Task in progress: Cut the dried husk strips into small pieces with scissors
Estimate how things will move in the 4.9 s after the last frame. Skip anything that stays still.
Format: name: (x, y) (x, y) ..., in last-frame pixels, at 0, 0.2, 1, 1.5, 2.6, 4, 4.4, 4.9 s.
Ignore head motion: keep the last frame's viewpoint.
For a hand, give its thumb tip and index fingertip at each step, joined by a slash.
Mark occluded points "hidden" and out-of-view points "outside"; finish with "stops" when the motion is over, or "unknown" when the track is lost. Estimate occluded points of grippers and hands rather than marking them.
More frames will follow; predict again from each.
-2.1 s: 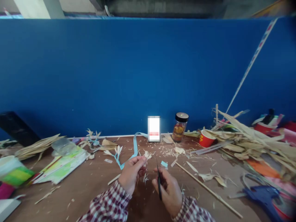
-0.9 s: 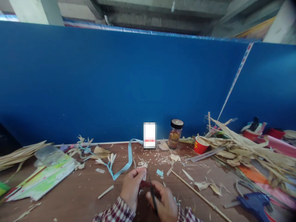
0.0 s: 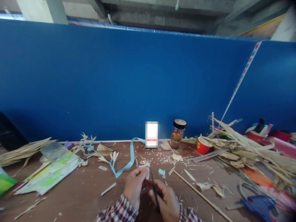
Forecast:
short pale husk strip: (148, 173) (148, 173) (147, 173) (145, 172) (148, 167) stops
right hand: (149, 191)/(147, 189) (150, 190)/(147, 189) (150, 190)/(148, 188) (152, 188)/(150, 184) stops

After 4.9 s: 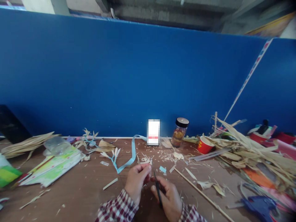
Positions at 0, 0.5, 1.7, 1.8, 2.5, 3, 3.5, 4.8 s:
short pale husk strip: (151, 165) (150, 166) (154, 171) (154, 172) (151, 164) (149, 163) (150, 165) (150, 166)
left hand: (152, 165)/(151, 167) (151, 165)/(151, 167) (154, 170)/(152, 164) (155, 172)/(154, 166) (152, 167)/(151, 167) stops
right hand: (152, 187)/(150, 181) (153, 186)/(150, 183) (154, 184)/(152, 176) (154, 185)/(152, 175) (156, 182)/(154, 175) (153, 187)/(150, 181) (152, 189)/(150, 182) (153, 186)/(150, 181)

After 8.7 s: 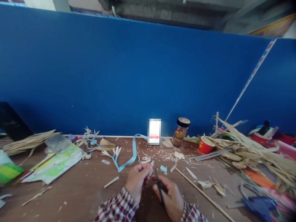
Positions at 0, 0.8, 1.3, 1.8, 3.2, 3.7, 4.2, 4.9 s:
short pale husk strip: (152, 165) (151, 166) (152, 166) (152, 167) (151, 168) (180, 166) (194, 171) (192, 178)
left hand: (153, 166)/(152, 168) (152, 166)/(151, 170) (153, 166)/(152, 169) (153, 167)/(153, 170) (152, 165)/(151, 166) (185, 166)/(184, 161) (194, 166)/(197, 168) (102, 174)/(103, 175)
right hand: (154, 186)/(151, 181) (155, 183)/(153, 179) (154, 186)/(151, 182) (153, 188)/(151, 181) (156, 181)/(154, 175) (155, 190)/(154, 188) (156, 180)/(155, 182) (153, 188)/(151, 182)

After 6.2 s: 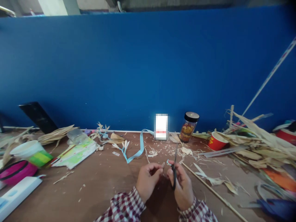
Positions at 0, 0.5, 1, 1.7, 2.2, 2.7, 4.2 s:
black scissors: (174, 168) (166, 171) (164, 174) stops
pale husk strip: (166, 165) (159, 156) (158, 156) (159, 159) stops
left hand: (163, 169)/(163, 170) (160, 157)/(159, 162) (160, 158)/(159, 161) (160, 159)/(160, 164) stops
right hand: (169, 170)/(168, 163) (161, 173)/(159, 166) (160, 176)/(157, 169) stops

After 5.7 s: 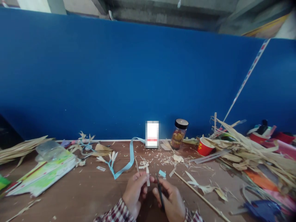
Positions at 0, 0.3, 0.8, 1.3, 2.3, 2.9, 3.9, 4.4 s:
left hand: (149, 173)/(150, 178) (152, 174)/(151, 177) (151, 172)/(150, 171) (151, 171)/(150, 173) (152, 173)/(152, 175) (151, 172)/(151, 175) (152, 174)/(152, 176) (152, 175)/(153, 178)
right hand: (154, 189)/(151, 181) (153, 188)/(151, 181) (154, 189)/(151, 182) (152, 194)/(150, 188) stops

